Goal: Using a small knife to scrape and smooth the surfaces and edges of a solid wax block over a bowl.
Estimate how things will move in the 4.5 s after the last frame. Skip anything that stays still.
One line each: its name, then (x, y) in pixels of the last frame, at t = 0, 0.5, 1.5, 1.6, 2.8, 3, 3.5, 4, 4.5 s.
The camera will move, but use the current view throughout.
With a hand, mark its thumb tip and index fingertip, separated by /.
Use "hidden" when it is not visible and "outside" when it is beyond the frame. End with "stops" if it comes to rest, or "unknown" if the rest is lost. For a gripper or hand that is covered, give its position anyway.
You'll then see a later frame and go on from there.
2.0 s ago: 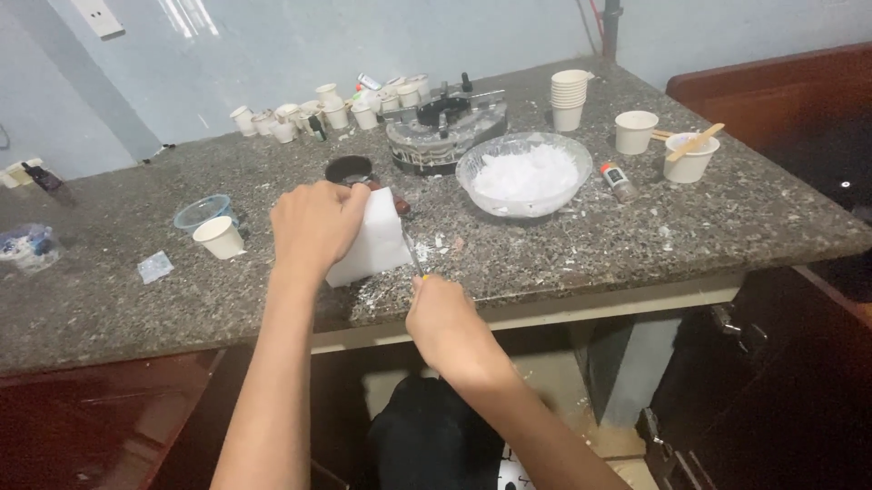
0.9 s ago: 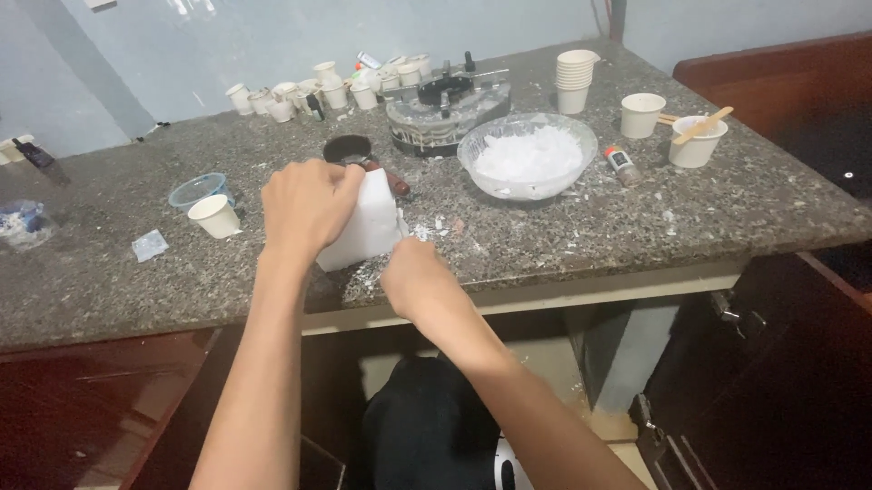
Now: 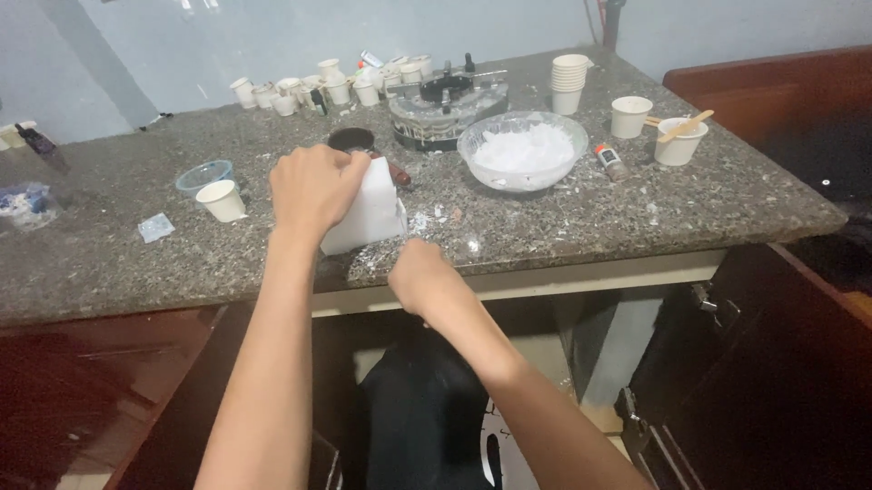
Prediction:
small yellow-handled knife: (407, 234) (403, 219) (407, 237) (409, 238) (401, 229) (411, 241) (419, 249) (401, 253) (398, 244)
right hand: (402, 270)/(409, 287) (399, 264)/(403, 276) (424, 301)/(428, 302) (423, 300)/(426, 303) (414, 283)/(417, 282) (430, 294)/(441, 304) (422, 264)/(427, 291) (408, 269)/(409, 288) (400, 270)/(401, 281)

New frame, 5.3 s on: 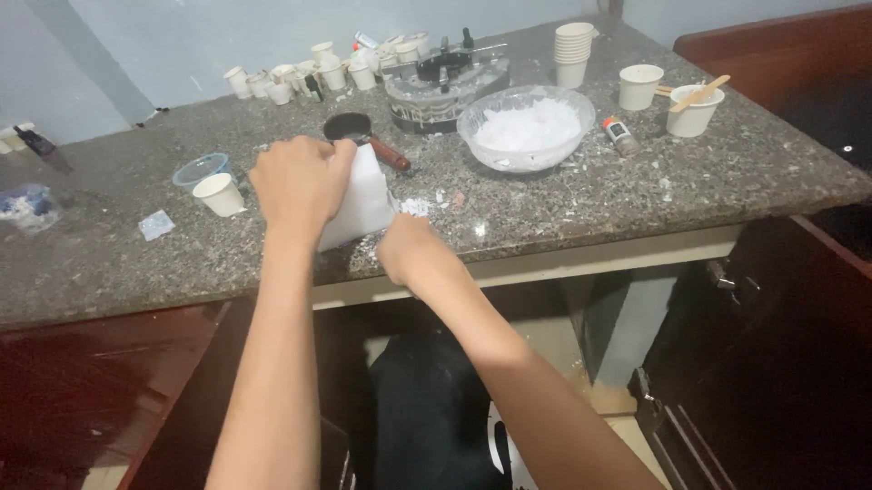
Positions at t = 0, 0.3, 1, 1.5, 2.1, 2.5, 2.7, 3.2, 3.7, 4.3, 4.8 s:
white wax block: (357, 200) (357, 201) (354, 201) (351, 202) (350, 202) (350, 202) (351, 202) (350, 201) (354, 196) (368, 166) (366, 193)
small yellow-handled knife: (398, 210) (402, 231) (397, 220) (393, 212) (392, 205) (393, 211) (400, 220) (412, 231) (426, 224) (443, 213) (428, 229)
left hand: (332, 143)/(336, 185) (336, 145)/(337, 187) (334, 146)/(331, 188) (333, 150)/(332, 190) (330, 150)/(333, 181) (327, 152)/(330, 174) (323, 155)/(329, 181) (326, 149)/(323, 195) (329, 149)/(329, 196) (348, 108)/(346, 128) (349, 133)/(349, 155)
right hand: (397, 254)/(402, 261) (403, 263)/(407, 270) (404, 274)/(410, 279) (403, 256)/(403, 259) (397, 269)/(403, 261) (405, 263)/(404, 261) (420, 277)/(421, 266) (477, 302)/(462, 282) (431, 227)/(446, 259) (451, 224)/(461, 247) (430, 232)/(440, 256)

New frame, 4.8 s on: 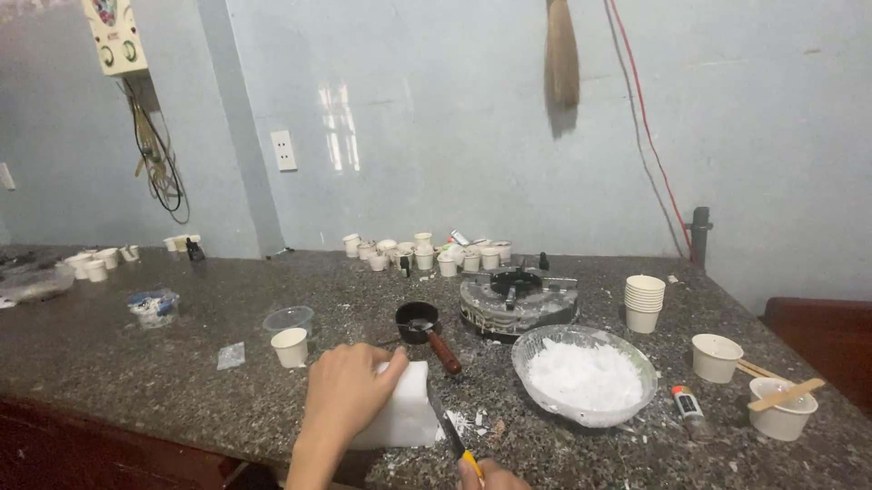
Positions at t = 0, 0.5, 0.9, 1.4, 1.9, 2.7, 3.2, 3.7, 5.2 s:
white wax block: (399, 407) (395, 408) (389, 412) (390, 412) (387, 412) (387, 406) stops
small yellow-handled knife: (459, 445) (456, 451) (444, 447) (438, 437) (434, 432) (489, 292) (548, 276) (461, 434) (427, 422)
left hand: (401, 350)/(397, 362) (400, 351)/(397, 367) (396, 353)/(391, 375) (393, 355)/(387, 378) (391, 355)/(387, 368) (385, 354)/(379, 369) (382, 352)/(376, 377) (381, 349)/(372, 391) (377, 354)/(368, 381)
right hand: (460, 452)/(465, 483) (453, 464)/outside (441, 463)/outside (440, 468)/(442, 480) (448, 487)/(445, 487) (507, 320)/(505, 369) (561, 283)/(557, 338) (470, 433)/(459, 474) (435, 461)/(443, 474)

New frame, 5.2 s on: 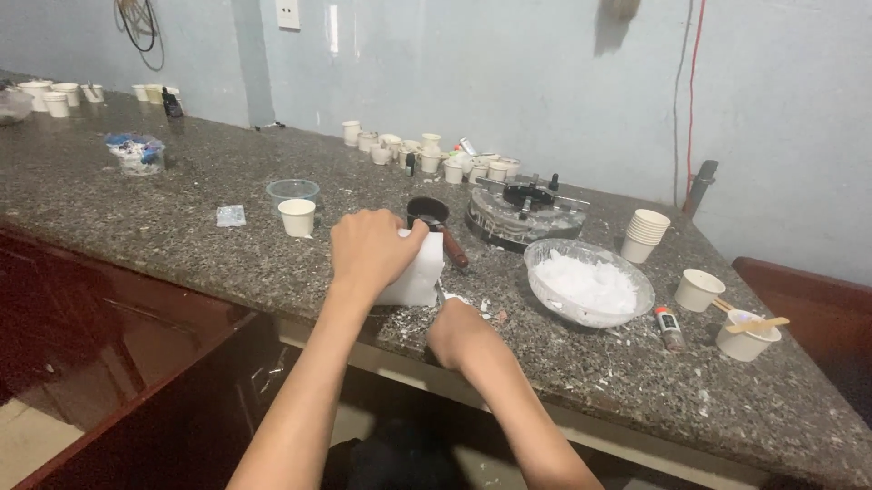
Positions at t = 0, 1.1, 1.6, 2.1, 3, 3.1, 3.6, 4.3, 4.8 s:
white wax block: (413, 271) (404, 272) (390, 263) (370, 260) stops
small yellow-handled knife: (441, 297) (450, 305) (523, 264) (510, 278) (415, 272) (416, 273) (419, 267) (417, 260) (407, 250)
left hand: (416, 222)/(401, 248) (435, 237)/(407, 245) (389, 293)/(375, 244) (372, 271)/(338, 244) (392, 274)/(363, 273) stops
right hand: (446, 328)/(449, 340) (459, 327)/(466, 341) (538, 288)/(520, 324) (521, 294)/(497, 318) (422, 288)/(426, 292) (424, 286)/(427, 292) (427, 281)/(432, 281) (424, 272)/(428, 273) (417, 262)/(420, 264)

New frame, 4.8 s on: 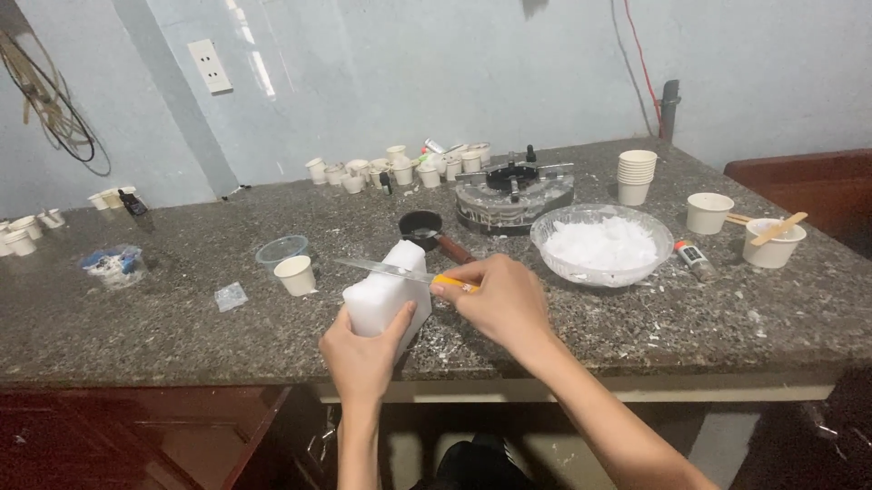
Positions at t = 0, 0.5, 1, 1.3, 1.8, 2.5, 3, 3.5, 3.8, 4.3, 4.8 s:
small yellow-handled knife: (418, 276) (414, 277) (428, 289) (427, 285) (414, 276) (424, 278) (442, 284) (439, 278) (434, 271) (430, 267) (471, 277)
left hand: (411, 306)/(381, 312) (409, 306)/(380, 310) (414, 309)/(376, 312) (414, 313)/(377, 308) (417, 316)/(379, 308) stops
right hand: (433, 285)/(435, 285) (427, 289)/(430, 287) (461, 320)/(466, 301) (474, 306)/(480, 305) (464, 294)/(465, 299) (474, 295)/(475, 305) (489, 305)/(491, 313) (484, 298)/(484, 305) (472, 290)/(476, 298) (453, 291)/(471, 297) (487, 308)/(509, 318)

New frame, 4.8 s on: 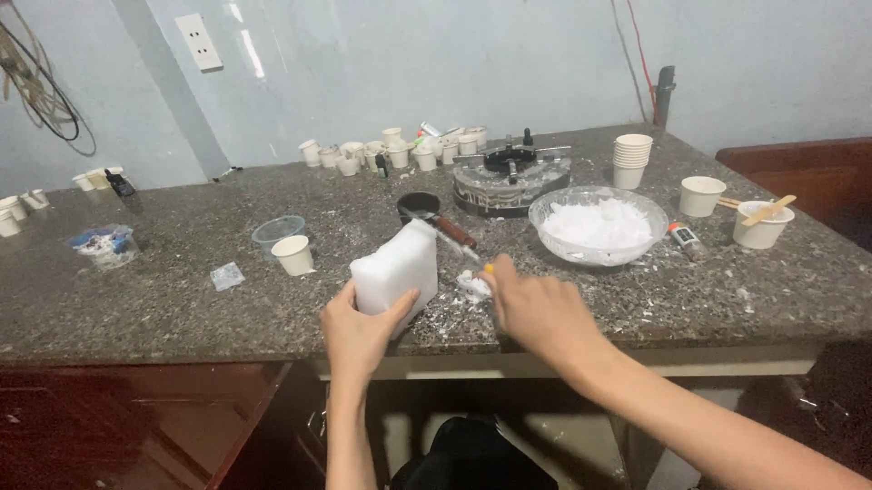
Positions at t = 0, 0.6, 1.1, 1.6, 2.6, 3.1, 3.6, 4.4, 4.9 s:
small yellow-handled knife: (470, 255) (515, 260) (446, 268) (436, 254) (438, 249) (436, 240) stops
right hand: (485, 284)/(506, 295) (532, 269)/(535, 308) (467, 283)/(479, 305) (448, 266)/(452, 241) (448, 255)/(444, 231) stops

